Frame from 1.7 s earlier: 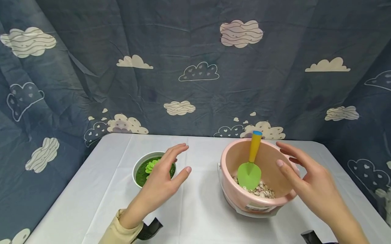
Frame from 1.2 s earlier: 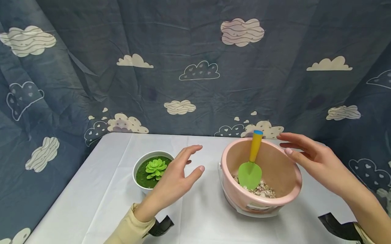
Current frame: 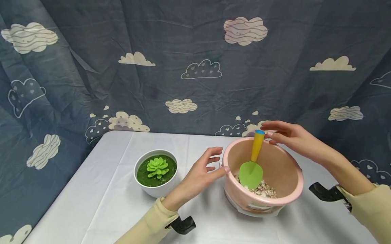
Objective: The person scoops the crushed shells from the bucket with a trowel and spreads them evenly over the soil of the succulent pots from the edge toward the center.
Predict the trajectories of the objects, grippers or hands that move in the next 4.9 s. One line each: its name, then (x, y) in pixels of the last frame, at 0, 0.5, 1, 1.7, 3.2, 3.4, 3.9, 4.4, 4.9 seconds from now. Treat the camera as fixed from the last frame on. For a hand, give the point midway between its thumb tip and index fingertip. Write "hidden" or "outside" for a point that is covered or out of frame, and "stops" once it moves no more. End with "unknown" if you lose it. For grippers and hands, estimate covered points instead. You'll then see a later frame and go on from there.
green trowel with yellow handle: (253, 163) (253, 163) (254, 164) (255, 162) (264, 164) (264, 165) (264, 168) (266, 169) (267, 172)
left hand: (231, 157) (239, 160) stops
right hand: (269, 131) (265, 133) (262, 137) (264, 139) (270, 142) (270, 142) (270, 145) (271, 146) (273, 148)

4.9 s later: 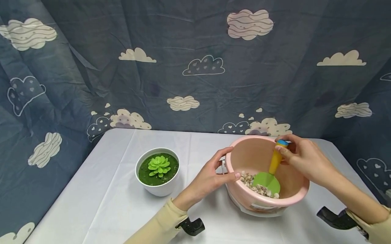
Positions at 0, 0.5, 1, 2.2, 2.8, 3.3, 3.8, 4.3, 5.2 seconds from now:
green trowel with yellow handle: (271, 172) (268, 176) (267, 175) (271, 161) (278, 159) (279, 159) (280, 155) (284, 152) (280, 149)
left hand: (241, 159) (242, 160) (241, 159) (241, 159) (241, 159) (241, 159) (241, 159) (240, 157) (221, 157)
right hand: (278, 147) (276, 149) (280, 146) (301, 137) (315, 139) (318, 141) (322, 138) (328, 136) (327, 137)

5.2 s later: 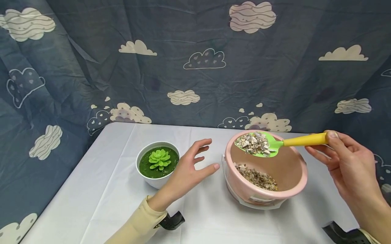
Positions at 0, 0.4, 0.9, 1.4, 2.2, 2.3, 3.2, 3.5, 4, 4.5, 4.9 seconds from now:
green trowel with yellow handle: (280, 144) (278, 142) (271, 143) (266, 143) (259, 144) (258, 144) (233, 147) (224, 148) (203, 151) (184, 153) (179, 156)
left hand: (221, 151) (202, 146) (175, 145) (156, 154) (156, 162) stops
right hand: (327, 133) (324, 132) (316, 133) (311, 133) (304, 136) (304, 137) (280, 139) (268, 139) (246, 140) (225, 144) (219, 148)

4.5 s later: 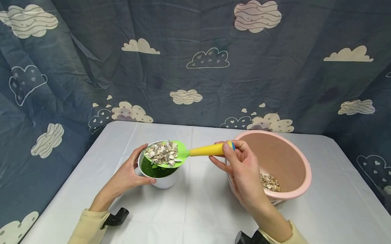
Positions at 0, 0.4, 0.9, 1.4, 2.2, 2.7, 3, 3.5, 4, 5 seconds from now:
right hand: (229, 144) (222, 148) (218, 148) (217, 145) (214, 139) (213, 136) stops

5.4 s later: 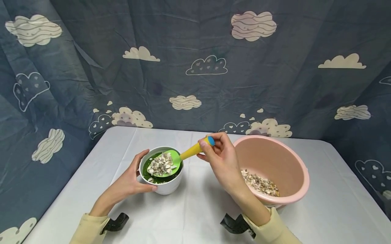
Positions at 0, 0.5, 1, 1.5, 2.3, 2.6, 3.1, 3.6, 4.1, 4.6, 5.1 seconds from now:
right hand: (209, 141) (207, 140) (207, 140) (207, 141) (204, 141) (203, 141) (202, 140) stops

